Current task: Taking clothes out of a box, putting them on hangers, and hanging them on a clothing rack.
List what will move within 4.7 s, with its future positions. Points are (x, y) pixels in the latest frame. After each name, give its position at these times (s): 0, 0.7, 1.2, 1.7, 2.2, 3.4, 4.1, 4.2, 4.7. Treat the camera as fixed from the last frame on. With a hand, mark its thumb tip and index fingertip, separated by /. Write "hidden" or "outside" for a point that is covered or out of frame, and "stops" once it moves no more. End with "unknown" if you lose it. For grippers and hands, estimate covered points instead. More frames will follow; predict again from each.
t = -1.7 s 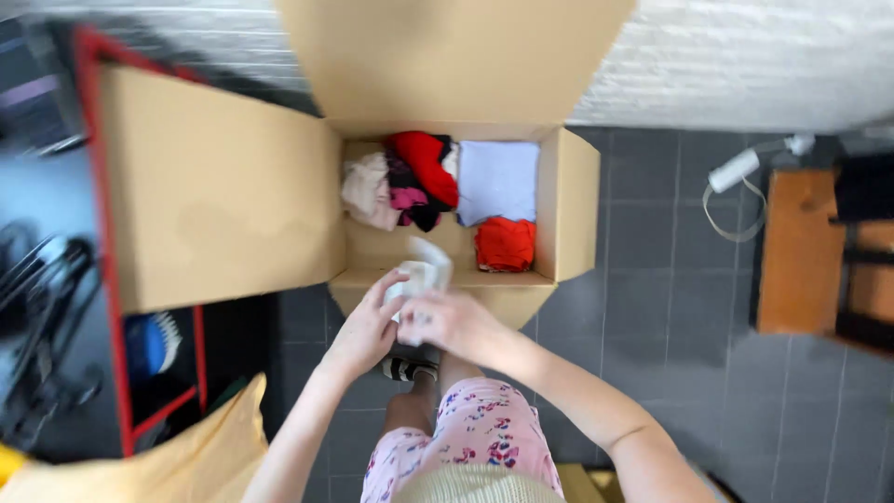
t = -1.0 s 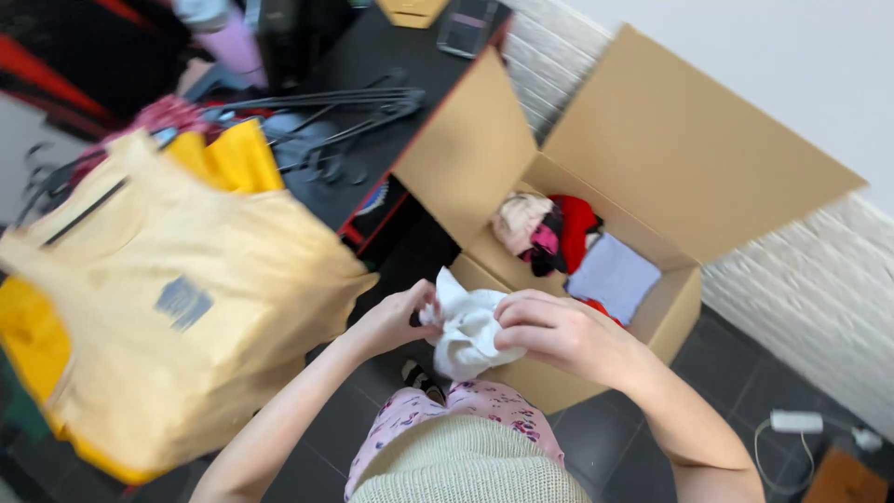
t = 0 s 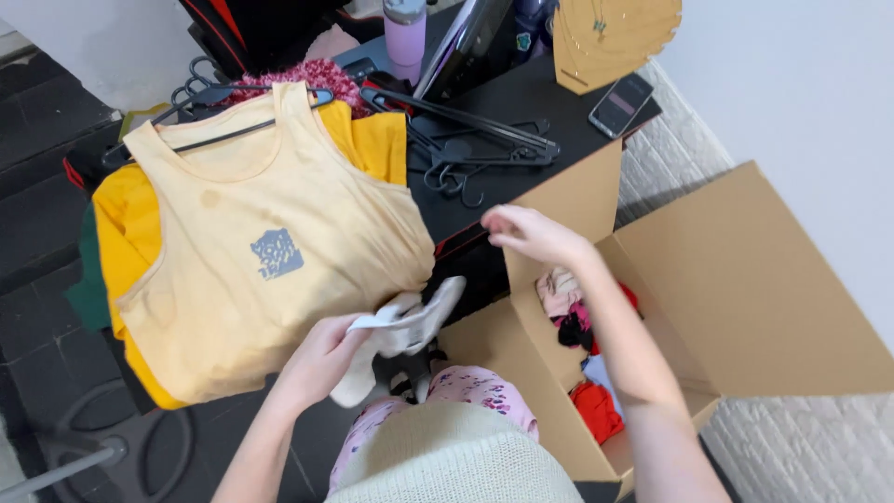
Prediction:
white T-shirt: (395, 335) (351, 308) (336, 294) (325, 332) (277, 396) (249, 385) (257, 379) (258, 377) (284, 318)
black plastic hanger: (454, 154) (461, 161) (489, 165) (384, 257) (264, 355) (201, 381) (224, 333) (224, 342) (263, 213)
left hand: (367, 319)/(372, 341) (325, 316)/(342, 302) (296, 310)/(309, 306) (321, 326)/(327, 316) (227, 386)/(237, 398) (179, 412)/(199, 414) (122, 448)/(129, 443) (96, 460)/(116, 446) (292, 389)/(256, 368)
right hand: (491, 239)/(485, 224) (464, 158)/(453, 140) (493, 163)/(500, 156) (366, 271)/(373, 260) (342, 350)/(338, 336) (300, 331)/(269, 296) (363, 265)/(355, 247) (383, 261)/(382, 256) (434, 152)/(432, 170)

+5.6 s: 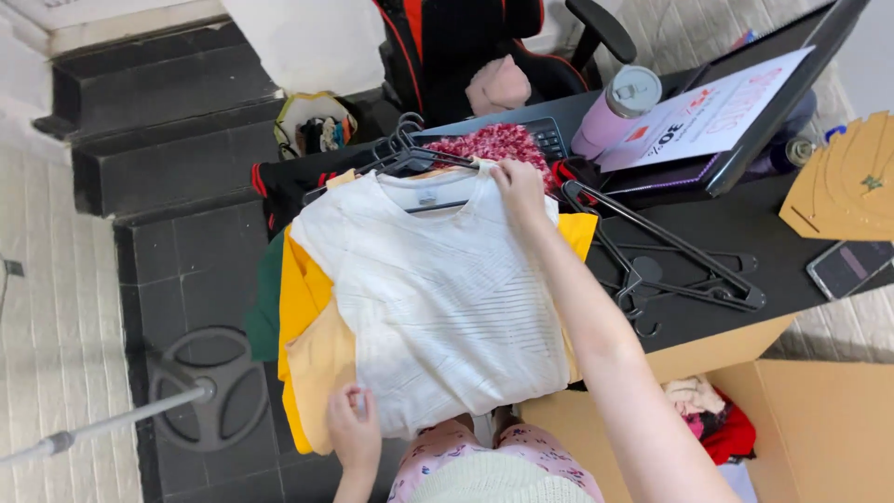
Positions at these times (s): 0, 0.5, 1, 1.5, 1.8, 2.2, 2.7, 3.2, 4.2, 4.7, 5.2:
light blue polo shirt: (736, 483) (736, 483) (736, 483) (736, 483) (736, 483) outside outside outside outside outside outside
left hand: (366, 392)/(361, 392) (473, 375)/(475, 371) (583, 457)/(584, 452) (588, 443)/(603, 433) (575, 447)/(595, 439) (574, 452)/(584, 440) (616, 463)/(618, 451) outside outside outside outside
right hand: (492, 168)/(494, 172) (607, 307)/(602, 299) outside outside outside (675, 490)/(650, 489) outside outside outside outside outside

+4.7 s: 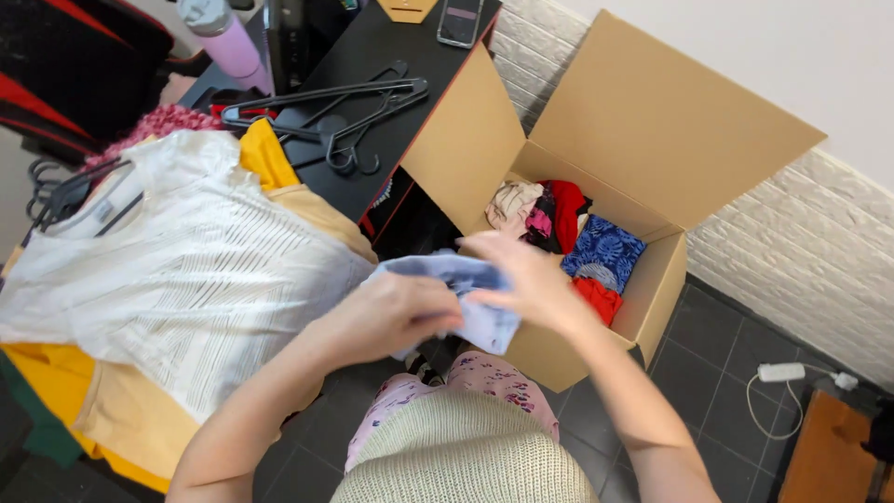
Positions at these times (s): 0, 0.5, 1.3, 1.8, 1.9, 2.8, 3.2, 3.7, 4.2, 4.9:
light blue polo shirt: (461, 293) (398, 346) (352, 246) (335, 253) (330, 253) (306, 330) (265, 428) (244, 501) (296, 460) (328, 457)
black plastic hanger: (332, 133) (332, 133) (332, 133) (351, 133) (352, 130) (386, 233) (362, 276) (343, 317) (289, 352) (292, 427)
left hand: (452, 315)/(455, 320) (393, 352)/(392, 359) (337, 283)/(350, 274) (319, 274)/(329, 264) (315, 276)/(314, 263) (293, 312)/(301, 315) (262, 362)/(273, 351) (300, 403)/(273, 379) (262, 432)/(232, 413) outside/(257, 501)
right hand: (467, 290)/(462, 245) (384, 317)/(370, 305) (359, 129)/(323, 123) (359, 124)/(329, 114) (354, 112)/(331, 109) (363, 265)/(382, 244) (330, 311)/(359, 288) (313, 349)/(333, 333) (353, 376)/(353, 333) (415, 279)/(383, 282)

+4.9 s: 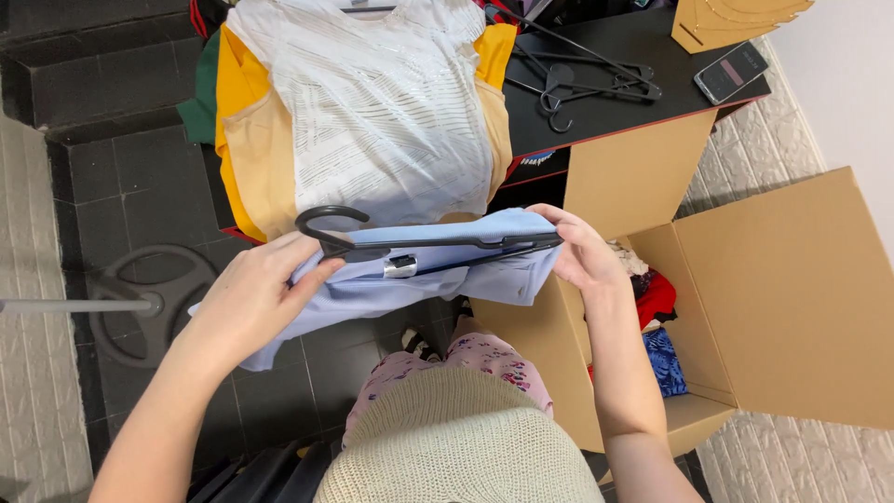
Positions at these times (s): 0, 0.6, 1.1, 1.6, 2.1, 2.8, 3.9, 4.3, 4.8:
light blue polo shirt: (398, 282) (399, 274) (393, 261) (415, 258) (394, 271) (358, 22) (380, 69) (373, 62) (369, 47)
black plastic hanger: (370, 249) (400, 222) (425, 227) (445, 228) (387, 226) outside outside stops
left hand: (324, 269)/(329, 266) (378, 232)/(373, 216) (389, 251)/(381, 209) (298, 258)/(299, 240) (274, 271)/(262, 265) outside (364, 5)/(359, 11) outside/(361, 10) outside
right hand: (553, 223)/(520, 207) (487, 273)/(493, 235) (441, 224)/(453, 216) (466, 230)/(471, 228) (541, 226)/(531, 222) outside outside outside outside

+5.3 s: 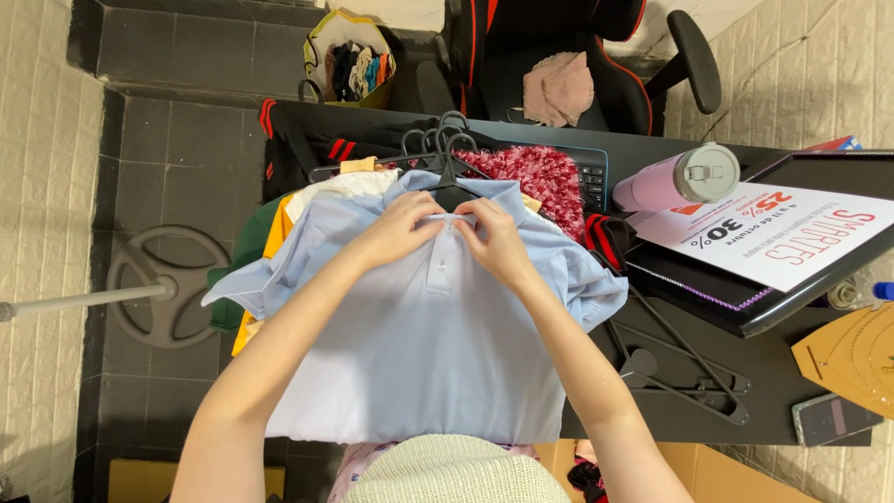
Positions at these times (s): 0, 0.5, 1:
light blue polo shirt: (426, 321) (420, 333) (410, 340)
left hand: (449, 232)/(444, 224) (436, 246)/(439, 224) (404, 431)/(415, 435)
right hand: (455, 221)/(455, 216) (457, 236)/(461, 221) (543, 452)/(540, 445)

